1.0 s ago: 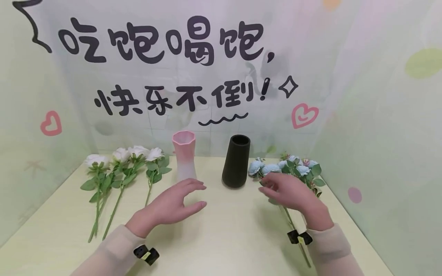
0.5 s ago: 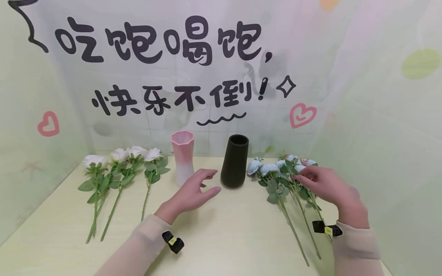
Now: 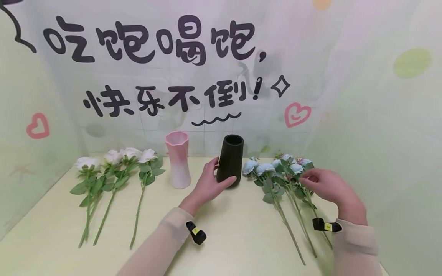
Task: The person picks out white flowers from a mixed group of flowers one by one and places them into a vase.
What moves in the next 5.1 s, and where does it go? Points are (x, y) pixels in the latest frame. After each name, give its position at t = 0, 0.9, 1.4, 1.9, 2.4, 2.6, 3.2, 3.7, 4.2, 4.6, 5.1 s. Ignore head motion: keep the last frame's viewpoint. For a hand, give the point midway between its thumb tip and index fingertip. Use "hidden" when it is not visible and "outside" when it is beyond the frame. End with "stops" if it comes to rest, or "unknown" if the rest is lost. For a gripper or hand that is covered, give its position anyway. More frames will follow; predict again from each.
light blue artificial flower stem: (289, 186) (289, 186) (279, 186) (280, 182) (283, 169) (283, 164) (279, 147) (277, 137) (272, 128) (254, 128) (255, 124)
right hand: (293, 180) (296, 200) (289, 207) (289, 202) (289, 191) (289, 187) (288, 176) (286, 169) (285, 160) (282, 158) (279, 156)

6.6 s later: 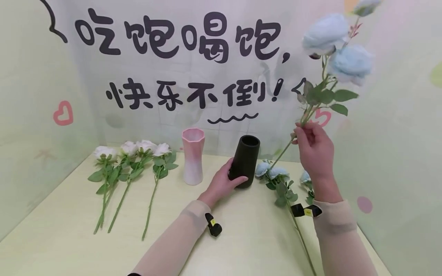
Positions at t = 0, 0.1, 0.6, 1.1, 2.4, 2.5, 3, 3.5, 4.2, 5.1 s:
light blue artificial flower stem: (318, 98) (320, 99) (335, 94) (304, 102) (271, 125) (271, 121) (265, 117) (252, 117) stops
right hand: (291, 128) (291, 123) (291, 111) (271, 119) (251, 140) (249, 141) (251, 141) (247, 140) (257, 144) (307, 164)

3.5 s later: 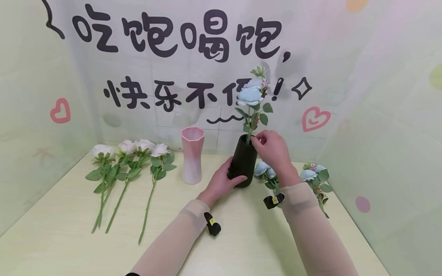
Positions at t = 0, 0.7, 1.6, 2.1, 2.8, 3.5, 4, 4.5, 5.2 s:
light blue artificial flower stem: (318, 191) (318, 191) (318, 191) (318, 191) (317, 192) (313, 201) hidden hidden (314, 154)
right hand: (248, 140) (257, 145) (308, 165) (313, 177) (313, 203) (311, 207) unknown

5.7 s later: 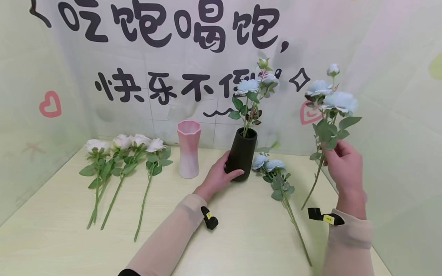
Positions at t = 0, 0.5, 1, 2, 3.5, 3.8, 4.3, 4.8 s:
light blue artificial flower stem: (327, 135) (338, 127) (338, 122) (336, 88) (264, 115) (262, 118) (261, 118) (259, 121)
right hand: (315, 144) (320, 134) (316, 132) (314, 96) (256, 127) (253, 131) (254, 129) (251, 132)

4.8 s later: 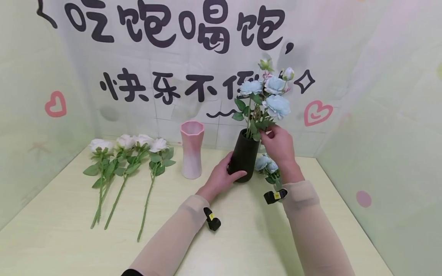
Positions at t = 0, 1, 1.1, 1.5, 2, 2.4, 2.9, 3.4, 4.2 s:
light blue artificial flower stem: (276, 180) (276, 180) (276, 180) (276, 180) (276, 180) (276, 180) (282, 193) stops
right hand: (255, 133) (264, 143) (268, 147) (281, 157) (286, 171) (284, 192) (281, 192) (278, 196) (276, 195)

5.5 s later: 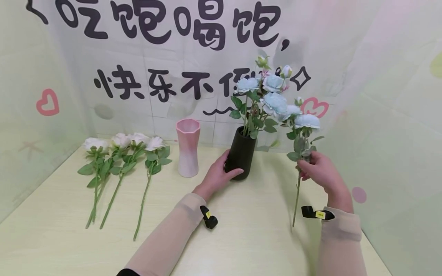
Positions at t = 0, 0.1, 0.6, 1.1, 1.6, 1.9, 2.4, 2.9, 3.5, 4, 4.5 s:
light blue artificial flower stem: (302, 149) (305, 145) (321, 129) (328, 119) (336, 121) (341, 122) (344, 126) (325, 127) (288, 114) (263, 118) (257, 121)
right hand: (292, 161) (295, 158) (305, 144) (305, 135) (304, 130) (304, 128) (306, 128) (290, 129) (264, 123) (246, 131) (244, 133)

